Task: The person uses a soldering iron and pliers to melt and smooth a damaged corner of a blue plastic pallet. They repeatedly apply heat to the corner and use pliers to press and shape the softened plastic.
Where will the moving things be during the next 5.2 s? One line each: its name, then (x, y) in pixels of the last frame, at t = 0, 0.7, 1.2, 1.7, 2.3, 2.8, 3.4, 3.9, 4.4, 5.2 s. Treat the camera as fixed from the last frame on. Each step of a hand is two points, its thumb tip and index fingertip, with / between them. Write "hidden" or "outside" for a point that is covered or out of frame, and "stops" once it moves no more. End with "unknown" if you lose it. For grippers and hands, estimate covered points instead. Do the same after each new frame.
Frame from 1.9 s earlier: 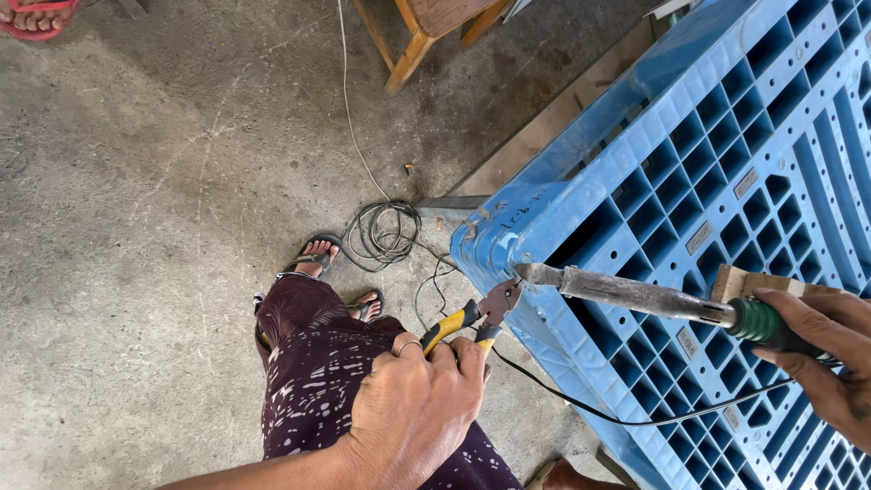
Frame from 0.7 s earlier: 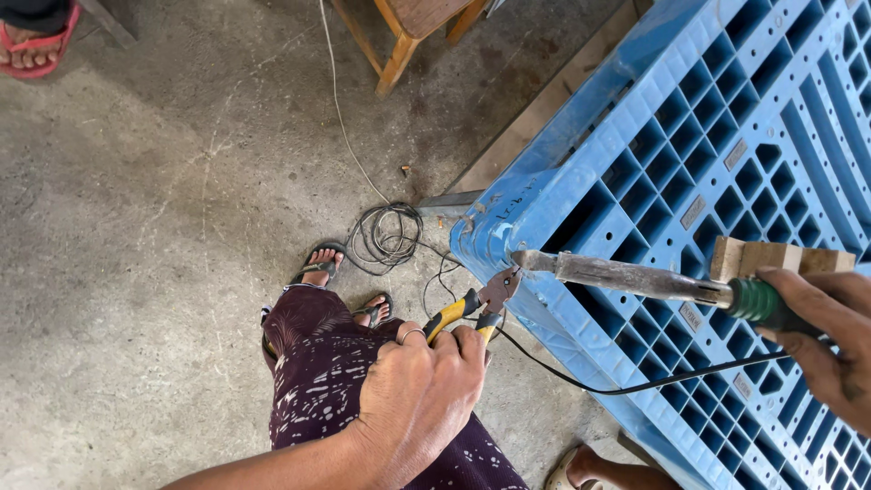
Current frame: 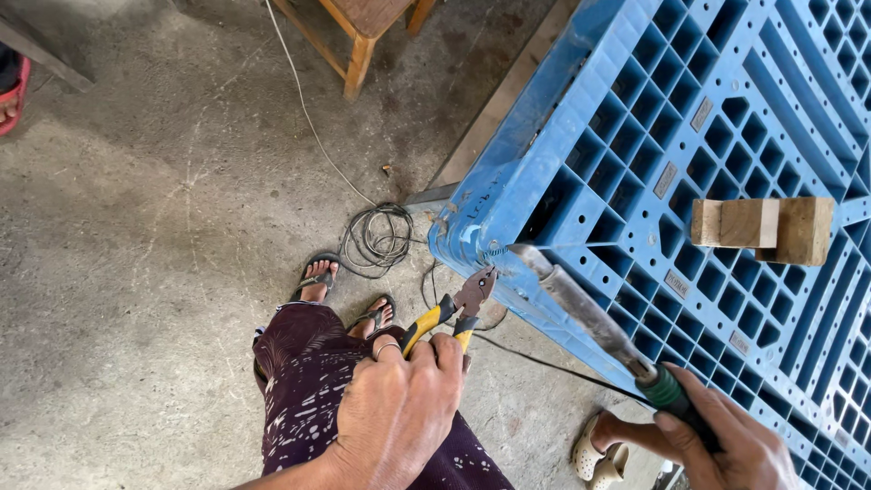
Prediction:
green-handled soldering iron: (621, 348) (602, 382) (590, 396) (597, 400) (598, 394) (599, 390) (601, 386) (602, 386) (609, 390) (613, 381)
right hand: (654, 416)/(673, 369) (632, 455)/(652, 406) (613, 476)/(646, 420) (631, 486)/(656, 433) (624, 477)/(650, 421) (630, 476)/(650, 422) (634, 460)/(652, 418) (636, 470)/(653, 417) (648, 470)/(667, 418) (655, 463)/(670, 411)

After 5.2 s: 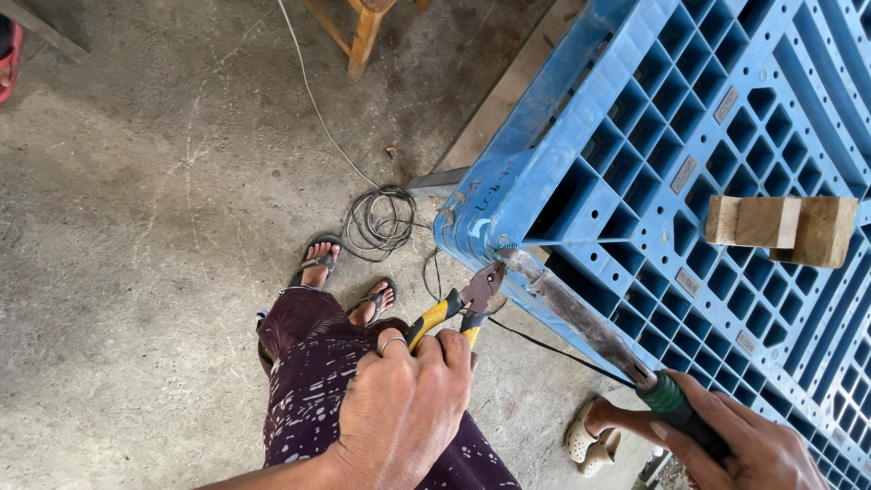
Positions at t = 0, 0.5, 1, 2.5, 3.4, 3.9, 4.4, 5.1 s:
green-handled soldering iron: (621, 354) (616, 359) (611, 364) (604, 367) (599, 372) (599, 380) (593, 386) (636, 385)
right hand: (665, 431)/(679, 379) (654, 432)/(673, 383) (649, 437)/(662, 385) (639, 441)/(655, 387) (626, 448)/(651, 389) (627, 454)/(654, 400) (621, 462)/(646, 405) (626, 468)/(656, 422)

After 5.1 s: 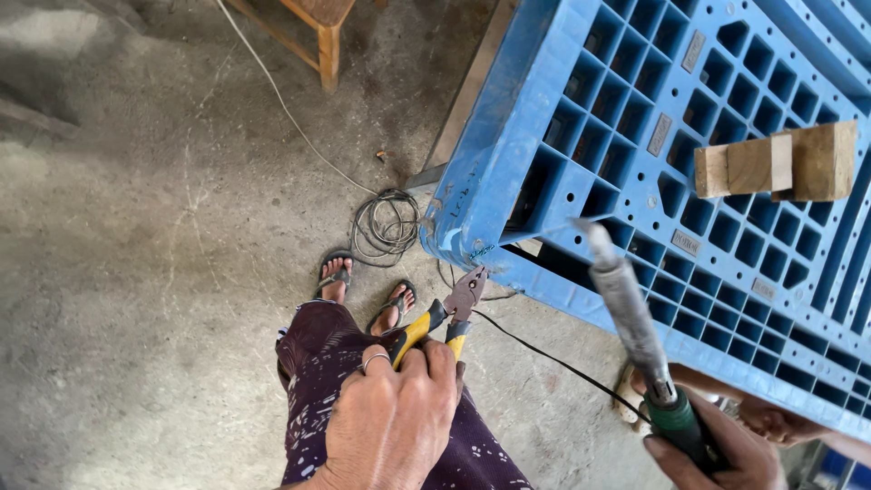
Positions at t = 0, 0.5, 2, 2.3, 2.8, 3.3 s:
yellow-handled pliers: (449, 312) (445, 315) (381, 118) (394, 107) (462, 115) (472, 109)
green-handled soldering iron: (646, 354) (641, 322) (524, 339) (514, 369) (379, 351) (289, 298)
left hand: (455, 376)/(423, 363) (457, 380)/(429, 359) (351, 141)/(347, 121) (364, 128)/(366, 109) (460, 123)/(436, 90) (471, 115)/(450, 72)
right hand: (646, 440)/(672, 389) (601, 392)/(607, 355) (535, 412)/(560, 359) (514, 448)/(549, 400) (339, 386)/(375, 374) (227, 299)/(272, 308)

